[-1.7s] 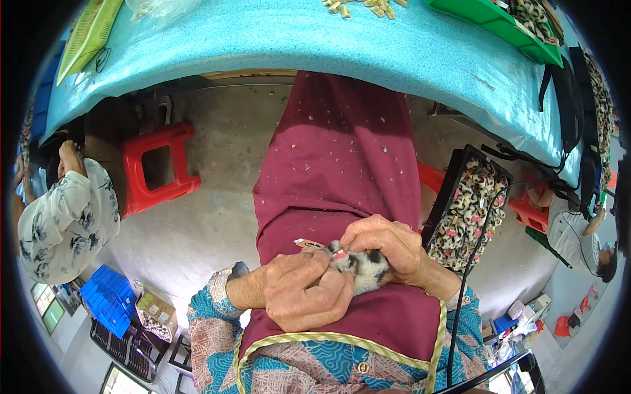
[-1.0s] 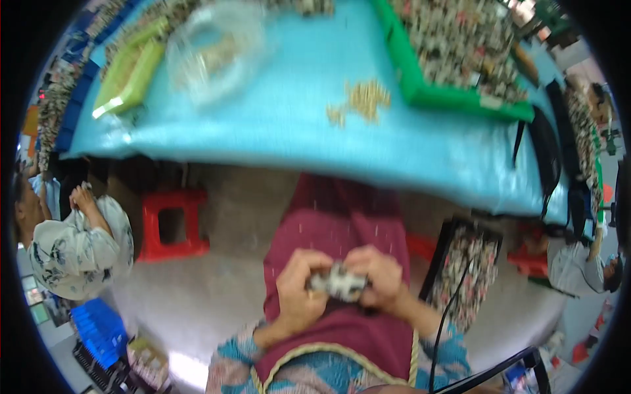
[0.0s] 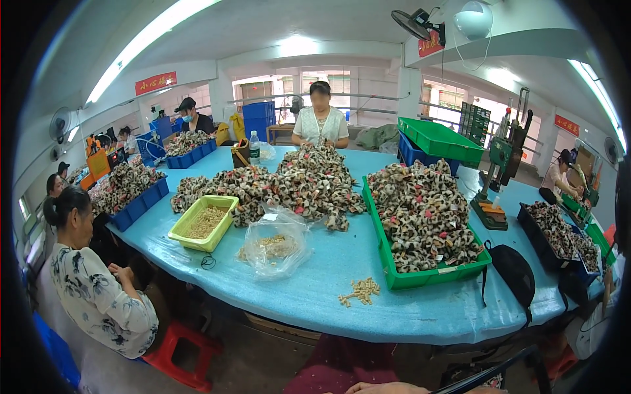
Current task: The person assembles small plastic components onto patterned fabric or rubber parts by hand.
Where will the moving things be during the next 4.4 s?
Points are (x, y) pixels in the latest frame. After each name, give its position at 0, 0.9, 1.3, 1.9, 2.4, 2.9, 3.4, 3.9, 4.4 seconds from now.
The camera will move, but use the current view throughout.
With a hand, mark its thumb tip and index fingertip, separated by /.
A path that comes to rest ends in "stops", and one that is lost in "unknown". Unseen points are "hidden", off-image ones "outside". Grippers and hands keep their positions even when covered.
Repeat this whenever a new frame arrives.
leopard-print plush piece with pink patch: hidden outside (349, 389) (352, 392) (366, 385) (364, 391) outside outside outside
left hand: outside outside/(342, 391) (338, 388)/(345, 383) (349, 390)/(354, 387) (359, 384)/(364, 382) (363, 387)/(368, 389) (367, 391)/(367, 381) outside outside
right hand: (350, 375)/(348, 372) (352, 377)/(352, 375) (358, 384)/(360, 383) (371, 378)/(373, 370) (396, 380)/(396, 376) outside/(376, 388) outside/(385, 391) outside outside

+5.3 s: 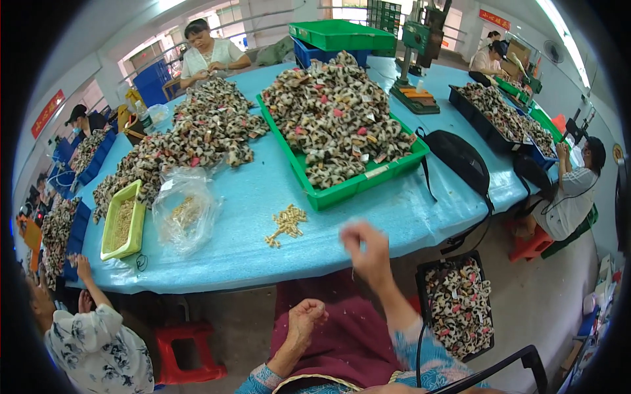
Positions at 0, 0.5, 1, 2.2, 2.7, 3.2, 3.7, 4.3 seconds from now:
leopard-print plush piece with pink patch: hidden (330, 145) (330, 255) (317, 323) (309, 309) (326, 325) (331, 324) (335, 333)
left hand: (322, 304)/(323, 305) (308, 310)/(310, 312) (322, 279)/(324, 263) (319, 340)/(319, 324) (310, 320)/(309, 303) (320, 320)/(326, 319) (334, 324)/(335, 320) (333, 331)/(337, 327)
right hand: (348, 234)/(346, 232) (347, 142)/(344, 138) (347, 251)/(344, 249) (322, 316)/(321, 311) (337, 301)/(334, 294) (326, 315)/(331, 315) (337, 309)/(341, 312) (326, 309)/(331, 320)

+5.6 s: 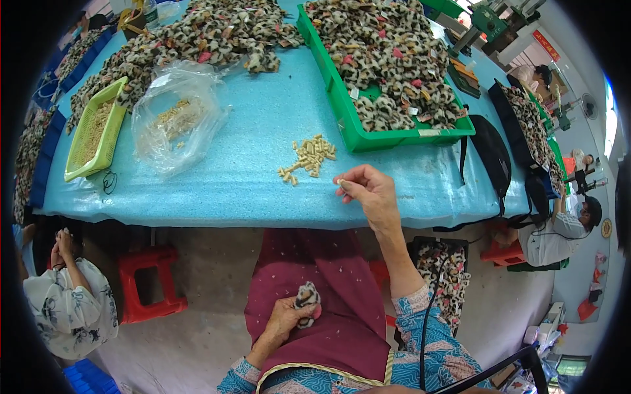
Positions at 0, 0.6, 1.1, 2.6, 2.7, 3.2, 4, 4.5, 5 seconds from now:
leopard-print plush piece with pink patch: (308, 303) (320, 294) (323, 286) (340, 281) (340, 281) (338, 278) (341, 299) (335, 342) (323, 350)
small beige plastic clip: (340, 182) (353, 247) (353, 256) (355, 286) (355, 286) hidden hidden hidden hidden
left hand: (315, 309)/(316, 305) (326, 297)/(326, 294) (326, 284)/(327, 283) (347, 284)/(343, 289) (347, 284)/(343, 289) (355, 292)/(349, 283) (345, 308)/(341, 291) (322, 339)/(327, 327) (318, 351)/(317, 341)
right hand: (341, 185)/(342, 180) (359, 249)/(356, 241) (354, 258)/(352, 249) (358, 285)/(359, 278) (358, 285)/(358, 278) (354, 286)/(355, 280) (338, 285)/(331, 279) (341, 338)/(338, 330) (334, 347)/(339, 347)

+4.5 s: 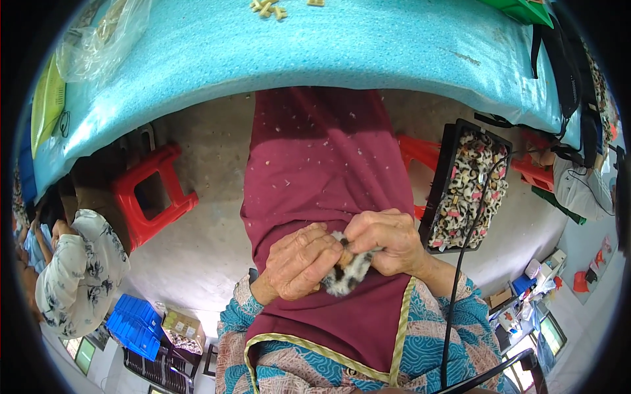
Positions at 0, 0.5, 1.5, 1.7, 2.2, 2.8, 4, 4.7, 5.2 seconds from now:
leopard-print plush piece with pink patch: (347, 266) (331, 280) (327, 271) (333, 268) (376, 270) (398, 239) (396, 253) (389, 245) (388, 240)
left hand: (331, 258)/(338, 246) (323, 279)/(323, 268) (319, 265)/(307, 258) (322, 263)/(312, 254) (352, 277)/(354, 269) (383, 268)/(393, 252) (373, 252)/(364, 224) (372, 253)/(364, 231) (375, 244)/(365, 221)
right hand: (356, 256)/(353, 250) (345, 276)/(351, 278) (339, 266)/(341, 266) (340, 256)/(343, 254) (367, 262)/(373, 249) (383, 233)/(406, 222) (381, 246)/(391, 229) (362, 237)/(379, 221) (362, 239)/(381, 216)

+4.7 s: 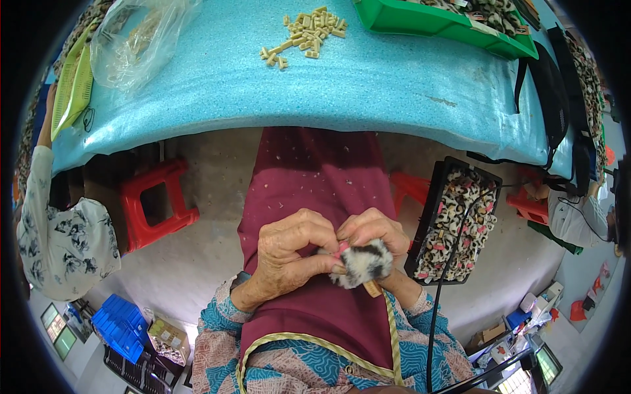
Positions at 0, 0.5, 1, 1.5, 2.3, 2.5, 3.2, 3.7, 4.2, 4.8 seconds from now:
leopard-print plush piece with pink patch: (361, 264) (361, 259) (366, 259) (361, 250) (347, 251) (337, 240) (287, 190) (289, 173) (284, 184) (300, 216)
left hand: (345, 270)/(338, 249) (349, 262)/(340, 241) (348, 261)/(342, 240) (338, 263)/(330, 241) (354, 264)/(338, 214) (326, 245)/(327, 212) (274, 183)/(280, 173) (269, 167)/(269, 163) (271, 169)/(267, 168) (285, 211)/(281, 212)
right hand: (338, 255)/(354, 243) (338, 257)/(356, 238) (339, 257)/(354, 235) (362, 275)/(362, 234) (331, 246)/(349, 228) (332, 234)/(340, 224) (288, 180)/(287, 170) (288, 169)/(287, 165) (284, 174)/(286, 169) (324, 199)/(314, 198)

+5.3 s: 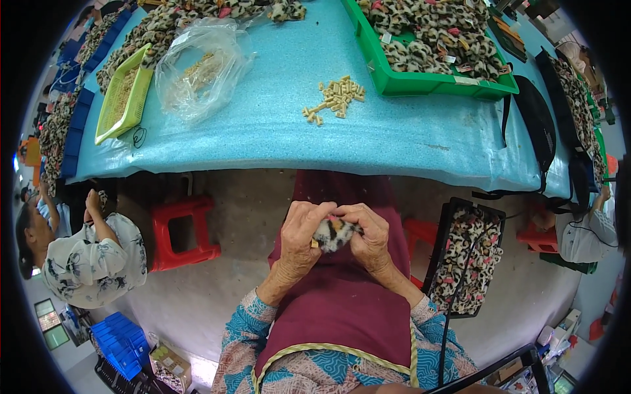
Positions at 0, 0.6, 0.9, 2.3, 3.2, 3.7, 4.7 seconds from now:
leopard-print plush piece with pink patch: (333, 232) (333, 259) (339, 269) (340, 254) (340, 230) (342, 237) (354, 248)
left hand: (327, 226)/(329, 211) (326, 251)/(326, 242) (320, 261)/(324, 254) (337, 264)/(341, 248) (343, 236)/(346, 231) (346, 240)/(347, 231) (357, 249)/(356, 231)
right hand: (352, 226)/(345, 219) (355, 252)/(349, 251) (357, 262)/(346, 252) (339, 246)/(338, 238) (352, 236)/(356, 226) (350, 243)/(353, 234) (368, 240)/(370, 228)

